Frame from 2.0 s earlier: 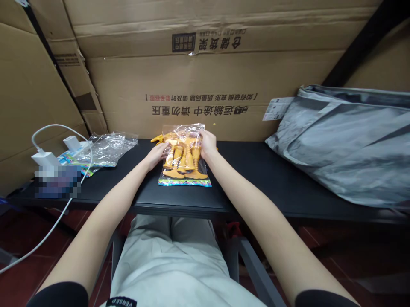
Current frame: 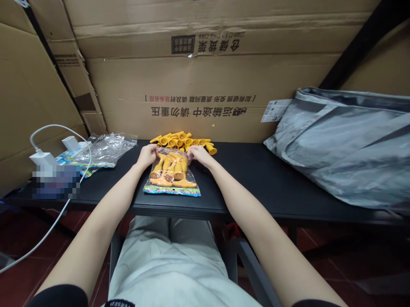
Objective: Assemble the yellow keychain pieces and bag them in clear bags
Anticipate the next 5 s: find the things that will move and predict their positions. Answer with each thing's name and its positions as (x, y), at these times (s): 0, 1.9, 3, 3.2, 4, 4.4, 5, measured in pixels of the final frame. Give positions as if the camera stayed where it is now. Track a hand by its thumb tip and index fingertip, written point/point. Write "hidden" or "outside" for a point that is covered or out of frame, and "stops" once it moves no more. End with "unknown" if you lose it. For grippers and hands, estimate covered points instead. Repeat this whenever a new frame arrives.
clear bag full of yellow pieces: (172, 172) (241, 148) (245, 147) stops
left hand: (153, 154)/(157, 155) (153, 150)/(156, 146) (154, 150)/(158, 146) (153, 150)/(157, 148) (136, 154)/(133, 151) (130, 154)/(129, 149) (127, 154)/(127, 145)
right hand: (189, 152)/(189, 155) (239, 146)/(255, 143) (228, 142)/(240, 138) (228, 141)/(239, 134) (222, 142)/(223, 132) stops

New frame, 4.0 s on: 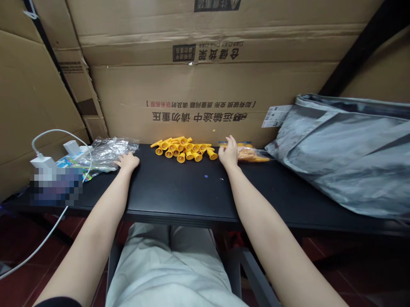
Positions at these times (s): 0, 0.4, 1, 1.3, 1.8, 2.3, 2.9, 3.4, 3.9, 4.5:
clear bag with colorful header: (106, 154) (106, 154) (109, 153) (111, 149) (133, 149) (132, 149) (128, 152) (125, 154) (126, 157) (127, 157)
yellow plastic horn-shaped piece: (211, 153) (211, 153) (211, 153) (211, 153) (211, 153) (211, 153) (211, 151) (212, 137) (179, 148) (170, 162)
left hand: (137, 159)/(134, 155) (131, 159)/(129, 153) (127, 159)/(128, 149) (130, 152)/(134, 142) (136, 159)/(142, 155) (136, 159)/(138, 158) (147, 152)/(146, 154) (151, 154)/(149, 159) (163, 161)/(152, 163) (153, 160)/(152, 161)
right hand: (223, 147)/(224, 138) (222, 148)/(222, 139) (222, 148)/(222, 140) (222, 149)/(222, 140) (221, 146)/(221, 137) (205, 144)/(201, 136) (210, 156)/(211, 150) (215, 142)/(217, 137) (181, 152)/(179, 145) (176, 166)/(172, 160)

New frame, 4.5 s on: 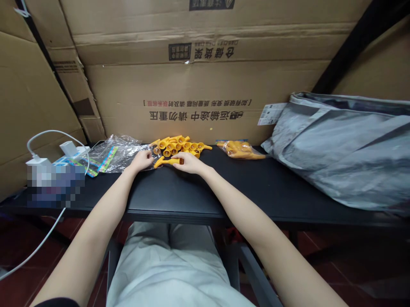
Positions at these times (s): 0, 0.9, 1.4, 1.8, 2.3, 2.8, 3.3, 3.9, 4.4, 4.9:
clear bag with colorful header: (125, 157) (130, 159) (144, 163) (152, 162) (153, 156) (165, 157) (168, 161) (168, 161) (166, 163) (165, 163)
yellow plastic horn-shaped piece: (168, 161) (164, 160) (170, 158) (161, 156) (162, 149) (161, 152) (155, 161) (153, 165) (155, 160) (157, 158)
left hand: (151, 159)/(150, 161) (157, 151)/(156, 155) (169, 154)/(169, 157) (143, 147)/(136, 137) (137, 149)/(129, 147) (144, 151)/(147, 145) (151, 153)/(151, 148) (151, 154)/(151, 150) (150, 155)/(148, 152) (146, 157)/(147, 152)
right hand: (175, 165)/(170, 159) (163, 163)/(160, 156) (164, 164)/(164, 160) (164, 159)/(165, 154) (168, 153)/(169, 147) (167, 157)/(166, 150) (162, 168)/(160, 159) (162, 173)/(158, 163) (164, 168)/(162, 159) (165, 165)/(164, 156)

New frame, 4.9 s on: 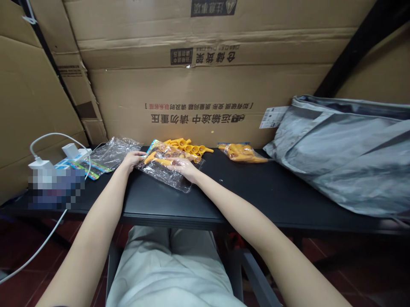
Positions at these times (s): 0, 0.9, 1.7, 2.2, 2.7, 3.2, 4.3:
clear bag with colorful header: (166, 165) (164, 166) (164, 164) (164, 164) (159, 161) stops
yellow plastic horn-shaped piece: (158, 161) (162, 164) (154, 169) (153, 170) (148, 168) (146, 168) (150, 169)
left hand: (147, 159)/(148, 154) (151, 161)/(145, 161) (152, 161)/(145, 161) (152, 160)/(147, 160) (146, 159)/(141, 159) (138, 161)/(136, 160) (149, 154)/(145, 148)
right hand: (167, 168)/(165, 159) (172, 165)/(171, 161) (164, 175)/(160, 167) (166, 178)/(161, 170) (179, 152)/(176, 155) (195, 158)/(194, 152) (203, 159)/(204, 154)

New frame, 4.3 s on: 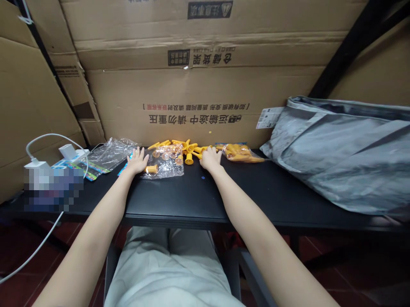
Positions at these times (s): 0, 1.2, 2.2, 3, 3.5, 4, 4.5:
clear bag with colorful header: (155, 163) (154, 164) (160, 173) (160, 171) (158, 167) stops
yellow plastic horn-shaped piece: (148, 170) (146, 170) (154, 176) (151, 174) (147, 172) stops
yellow plastic horn-shaped piece: (199, 155) (184, 158) (165, 165) (159, 162) (153, 160) stops
yellow plastic horn-shaped piece: hidden hidden (216, 155) (216, 155) (206, 155) (196, 154) (185, 154)
left hand: (147, 155)/(143, 148) (146, 156)/(142, 150) (159, 161)/(158, 155) (154, 159)/(153, 155) (148, 158)/(147, 154) stops
right hand: (201, 159)/(202, 154) (188, 160)/(186, 157) (165, 166)/(164, 164) (173, 161)/(169, 160) (212, 160)/(210, 156) (209, 151)/(214, 147) (183, 153)/(187, 150)

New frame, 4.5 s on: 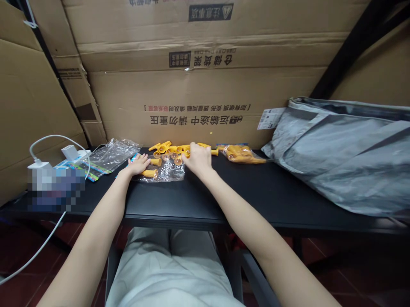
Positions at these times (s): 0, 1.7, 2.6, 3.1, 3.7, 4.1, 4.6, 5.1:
clear bag with colorful header: (159, 168) (158, 173) (157, 172) (155, 172) (154, 170) (153, 171) (153, 174) (153, 174)
yellow plastic horn-shaped piece: (148, 173) hidden (148, 176) (145, 176) (144, 175) (144, 175) (145, 175) (143, 180)
yellow plastic horn-shaped piece: (186, 154) (170, 164) (158, 165) (159, 164) (155, 163) (157, 164) (156, 165) (158, 167)
right hand: (184, 153)/(189, 151) (177, 170)/(177, 170) (168, 170)/(165, 168) (166, 170)/(165, 160) (161, 171)/(159, 164) (164, 173)/(161, 171) (160, 177)/(158, 175) (159, 180)/(151, 173)

